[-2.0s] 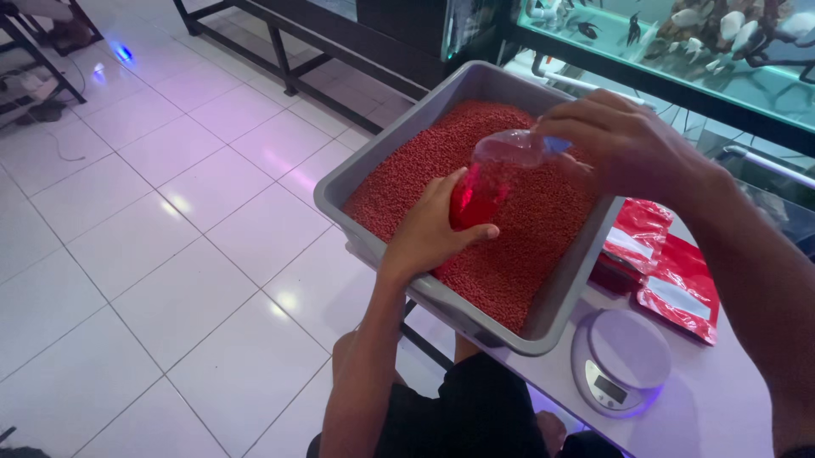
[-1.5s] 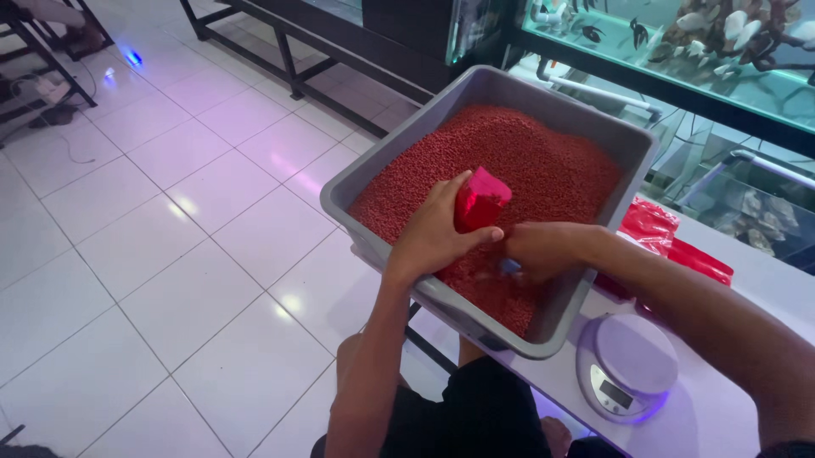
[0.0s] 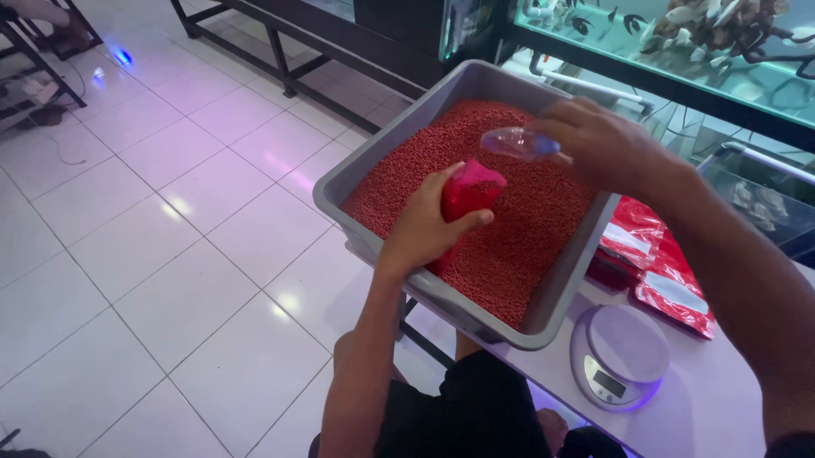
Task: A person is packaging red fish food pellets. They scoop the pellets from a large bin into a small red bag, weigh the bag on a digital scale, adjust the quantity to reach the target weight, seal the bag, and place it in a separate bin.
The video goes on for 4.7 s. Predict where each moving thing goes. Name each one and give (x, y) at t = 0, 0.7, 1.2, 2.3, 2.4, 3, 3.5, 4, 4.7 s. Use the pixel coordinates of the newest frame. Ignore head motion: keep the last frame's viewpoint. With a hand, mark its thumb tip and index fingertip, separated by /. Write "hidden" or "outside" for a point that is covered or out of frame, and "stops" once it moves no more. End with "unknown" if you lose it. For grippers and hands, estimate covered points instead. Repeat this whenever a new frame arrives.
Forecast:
clear plastic bottle scoop with blue cap: (517, 144) (493, 272) stops
red zip pouch with clear window: (467, 206) (455, 203) (556, 203) outside outside outside (762, 366) (707, 340) (692, 341)
left hand: (490, 212)/(462, 165) (477, 183)/(446, 151) (567, 185)/(526, 148) (811, 392)/outside outside outside (756, 338)/(773, 327) (685, 322)/(687, 289) (690, 372)/(669, 290)
right hand: (556, 161)/(523, 130) (496, 250)/(486, 206) (544, 278)/(568, 201) outside outside outside/(781, 438) (803, 411)/(732, 363) (783, 400)/(705, 334) (691, 379)/(691, 353)

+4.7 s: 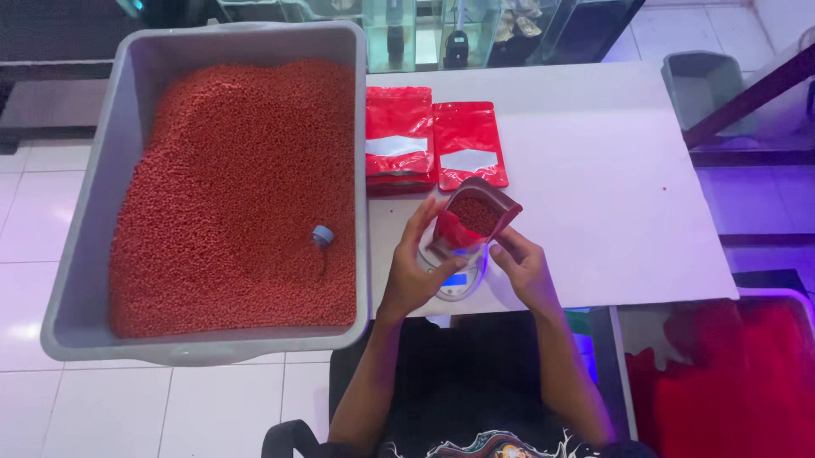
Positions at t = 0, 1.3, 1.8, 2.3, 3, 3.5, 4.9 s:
red zip pouch with clear window: (470, 223) (399, 236) (388, 234) (406, 226) (461, 225) (458, 226) (401, 227)
left hand: (469, 263)/(431, 197) (394, 266)/(385, 221) (377, 255)/(376, 214) (401, 252)/(382, 219) (446, 266)/(438, 204) (438, 264)/(416, 204) (389, 251)/(381, 209)
right hand: (488, 246)/(482, 221) (448, 264)/(482, 187) (431, 259)/(457, 187) (448, 261)/(466, 207) (456, 267)/(460, 236) (487, 245)/(483, 206) (446, 270)/(495, 191)

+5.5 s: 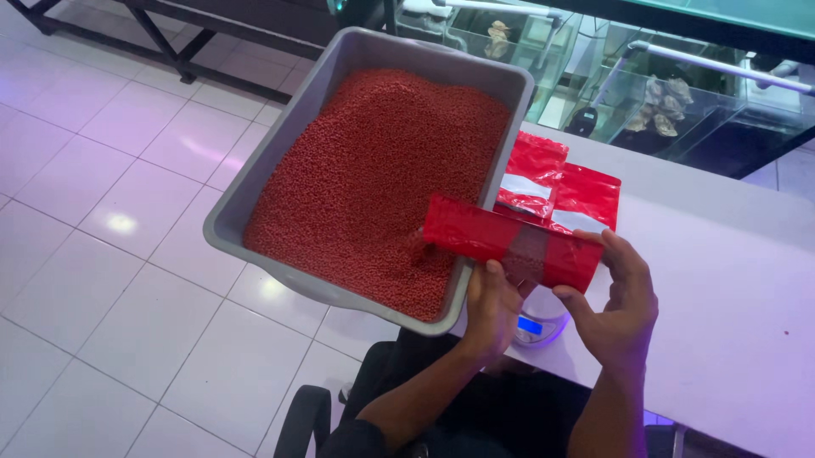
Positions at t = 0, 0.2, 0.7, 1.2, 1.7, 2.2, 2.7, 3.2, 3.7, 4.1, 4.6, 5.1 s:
red zip pouch with clear window: (512, 244) (515, 245) (524, 248) (569, 269) (579, 270) (576, 269) (571, 268) (528, 250) (513, 236) (511, 237) (538, 244) (574, 269)
left hand: (486, 256)/(500, 230) (492, 259)/(501, 233) (523, 267)/(509, 244) (565, 298)/(555, 264) (559, 297)/(546, 231) (559, 301)/(545, 235) (557, 296)/(550, 258) (525, 269)/(509, 233) (497, 255)/(499, 224) (498, 256)/(497, 224) (545, 269)/(530, 237) (563, 293)/(556, 250)
right hand: (549, 290)/(609, 231) (552, 290)/(603, 237) (535, 303)/(565, 258) (539, 305)/(561, 275) (645, 311)/(603, 257) (636, 311)/(594, 263) (555, 306)/(584, 266) (558, 308)/(641, 252) (558, 288)/(632, 224) (557, 288)/(620, 225) (544, 300)/(589, 249) (541, 305)/(565, 275)

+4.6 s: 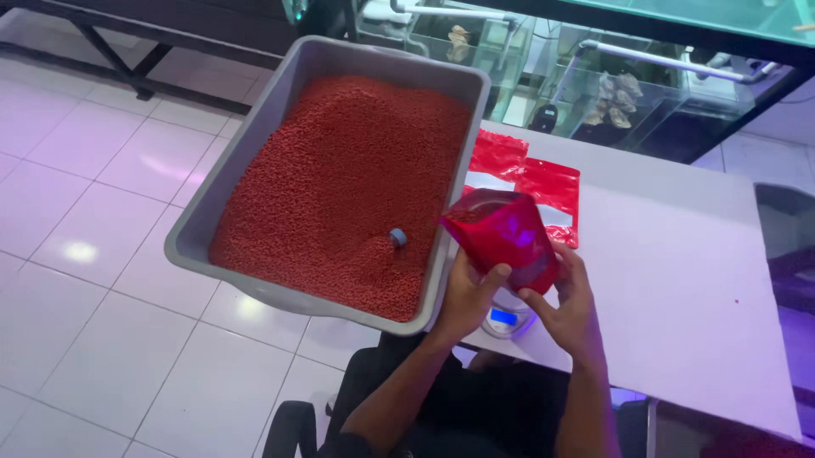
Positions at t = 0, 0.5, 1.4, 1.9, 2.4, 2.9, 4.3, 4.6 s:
red zip pouch with clear window: (506, 239) (542, 261) (544, 258) (573, 271) (642, 321) (637, 332) stops
left hand: (514, 264)/(498, 233) (533, 285)/(524, 244) (535, 291)/(524, 238) (568, 300)/(557, 266) (636, 342)/(635, 294) (626, 328)/(640, 319) (642, 325)/(647, 317) (631, 317)/(636, 311)
right hand: (516, 293)/(554, 240) (515, 299)/(535, 267) (543, 286)/(561, 252) (564, 292)/(584, 264) (641, 331)/(662, 313) (653, 336)/(660, 332) (647, 331)/(658, 325) (660, 336)/(669, 333)

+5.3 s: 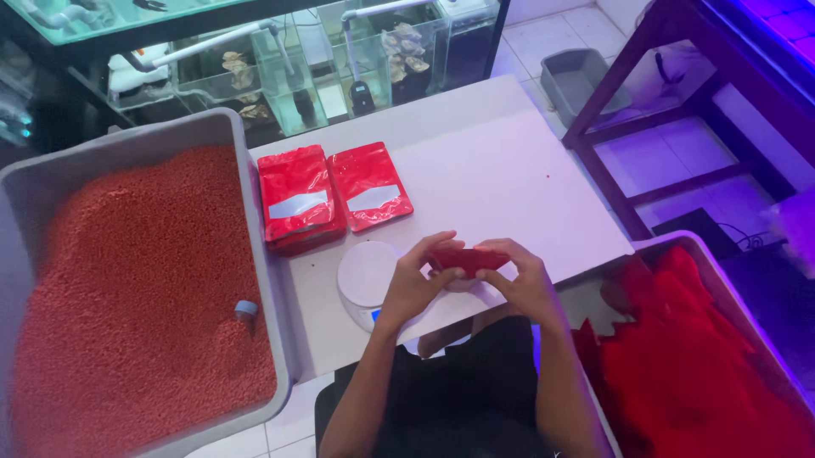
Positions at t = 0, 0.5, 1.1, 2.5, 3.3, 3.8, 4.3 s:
red zip pouch with clear window: (466, 263) (549, 259) (673, 291) (657, 300) hidden hidden hidden
left hand: (465, 274)/(455, 228) (543, 260)/(547, 227) (650, 292)/(663, 261) (634, 308)/(632, 283) (467, 227)/(462, 207) (376, 250)/(373, 235) (344, 261)/(344, 244)
right hand: (473, 277)/(478, 249) (571, 260)/(571, 251) (702, 308)/(694, 295) (647, 307)/(684, 284) (482, 240)/(486, 216) (383, 218)/(373, 203) (378, 210)/(375, 208)

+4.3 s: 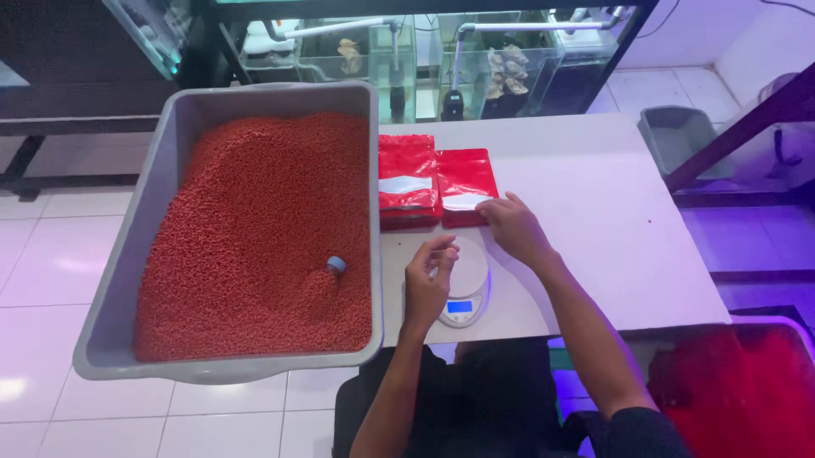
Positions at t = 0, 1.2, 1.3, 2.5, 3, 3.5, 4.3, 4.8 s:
red zip pouch with clear window: (467, 187) (477, 240) (474, 248) (466, 232) (509, 213) (516, 232) (525, 243) (530, 239)
left hand: (450, 252)/(452, 236) (499, 258)/(469, 265) (509, 271)/(479, 274) (502, 266)/(496, 231) (543, 267)/(519, 226) (470, 218)/(452, 194) (482, 222)/(478, 221) (458, 222)/(460, 226)
right hand: (478, 214)/(475, 212) (476, 297)/(501, 235) (469, 304)/(488, 244) (524, 276)/(512, 278) (509, 292)/(515, 261) (543, 298)/(543, 262) (547, 281)/(542, 280) (569, 280)/(574, 270)

